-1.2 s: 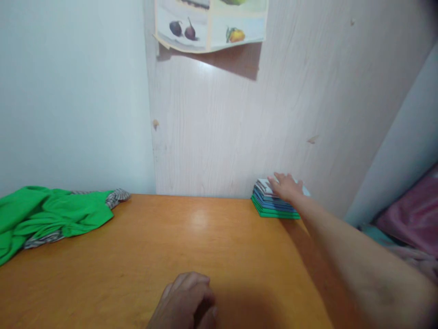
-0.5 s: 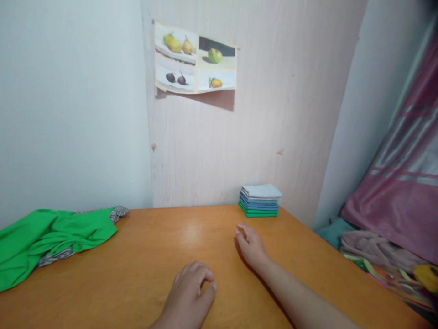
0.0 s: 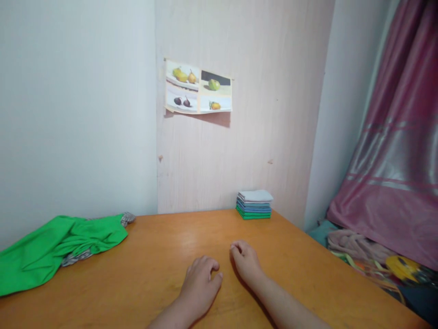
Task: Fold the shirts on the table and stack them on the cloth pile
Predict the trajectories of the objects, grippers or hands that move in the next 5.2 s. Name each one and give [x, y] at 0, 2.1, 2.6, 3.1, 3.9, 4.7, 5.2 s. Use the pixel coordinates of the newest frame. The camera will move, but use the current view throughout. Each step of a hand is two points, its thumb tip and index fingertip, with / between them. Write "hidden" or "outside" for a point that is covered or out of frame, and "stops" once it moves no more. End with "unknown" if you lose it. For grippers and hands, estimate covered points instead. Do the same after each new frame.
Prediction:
light gray polo shirt: [255, 196] [255, 195] [247, 219] [233, 260] [203, 279] [213, 278] [223, 273]
right hand: [234, 247]/[230, 253] [261, 193]/[261, 194] unknown

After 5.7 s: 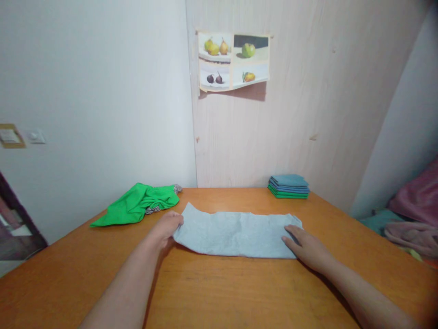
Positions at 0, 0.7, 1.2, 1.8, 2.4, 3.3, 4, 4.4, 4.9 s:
light gray polo shirt: [238, 235] [238, 235] [243, 231] [242, 229] [244, 229] [246, 251] [249, 271] [247, 258] [247, 253]
left hand: [188, 222]/[182, 223] [180, 226]/[183, 222] [206, 218]/[203, 212] [202, 217]/[203, 213] [201, 218]/[209, 211] [173, 281]/[183, 281] [155, 328]/outside [163, 292]/[159, 299] [171, 271]/[164, 275]
right hand: [285, 238]/[286, 229] [290, 237]/[289, 228] [278, 221]/[277, 211] [280, 215]/[280, 216] [298, 238]/[287, 230] [339, 286]/[328, 277] outside [355, 295]/[359, 303] [333, 269]/[337, 276]

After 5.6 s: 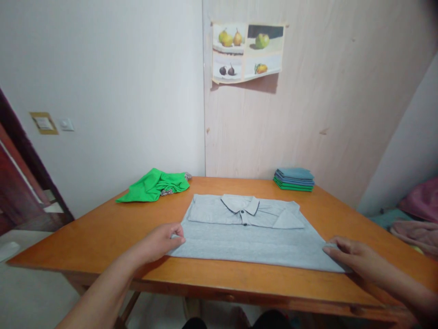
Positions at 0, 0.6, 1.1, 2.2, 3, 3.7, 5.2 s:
light gray polo shirt: [248, 229] [247, 229] [246, 230] [249, 228] [249, 228] [249, 224] [243, 209]
left hand: [184, 239]/[181, 241] [182, 239]/[180, 237] [180, 237]/[178, 236] [187, 257]/[184, 255] [208, 256]/[191, 250] [184, 235]/[184, 240] [201, 195]/[200, 195]
right hand: [325, 248]/[330, 257] [327, 249]/[328, 247] [332, 251]/[331, 243] [337, 264]/[328, 258] [334, 257]/[332, 261] unknown

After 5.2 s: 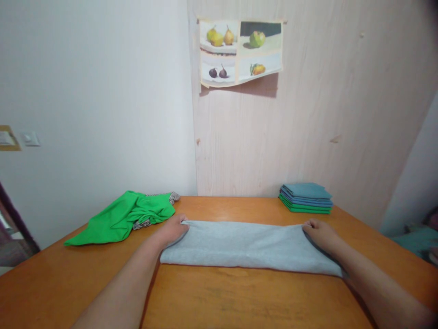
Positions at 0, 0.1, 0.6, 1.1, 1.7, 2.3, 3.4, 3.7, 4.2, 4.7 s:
left hand: [188, 228]/[186, 228] [189, 225]/[186, 226] [189, 222]/[184, 225] [186, 227]/[181, 226] [187, 224]/[183, 224] [189, 219]/[188, 218] [245, 249]/[238, 233] [248, 255]/[239, 233] unknown
right hand: [305, 227]/[307, 232] [305, 227]/[308, 232] [305, 227]/[309, 231] [306, 228]/[308, 231] [307, 228]/[311, 233] [305, 227]/[308, 231] [261, 233]/[259, 224] [252, 255]/[250, 238] [265, 243]/[272, 229] [287, 236]/[297, 228]

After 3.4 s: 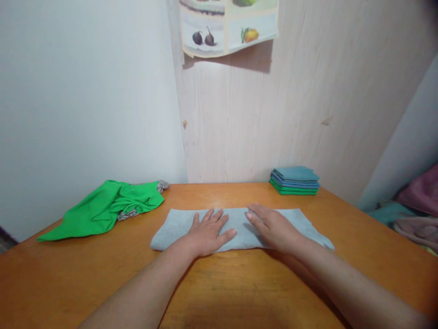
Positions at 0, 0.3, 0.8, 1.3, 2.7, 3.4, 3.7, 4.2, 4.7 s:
right hand: [251, 216]/[249, 208] [242, 238]/[241, 221] [254, 225]/[262, 212] [276, 218]/[285, 210] [233, 225]/[237, 213] [231, 224]/[238, 212] [230, 224]/[237, 213] stops

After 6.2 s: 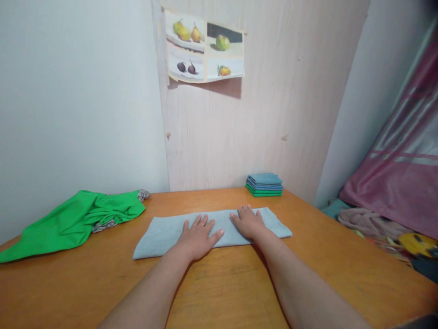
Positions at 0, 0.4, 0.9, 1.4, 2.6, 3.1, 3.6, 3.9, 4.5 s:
light gray polo shirt: [218, 228] [218, 228] [218, 228] [218, 228] [218, 228] [219, 229] [221, 230] [223, 229] [231, 228]
right hand: [231, 216]/[239, 209] [239, 215]/[248, 209] [251, 215]/[260, 211] [228, 222]/[235, 213] unknown

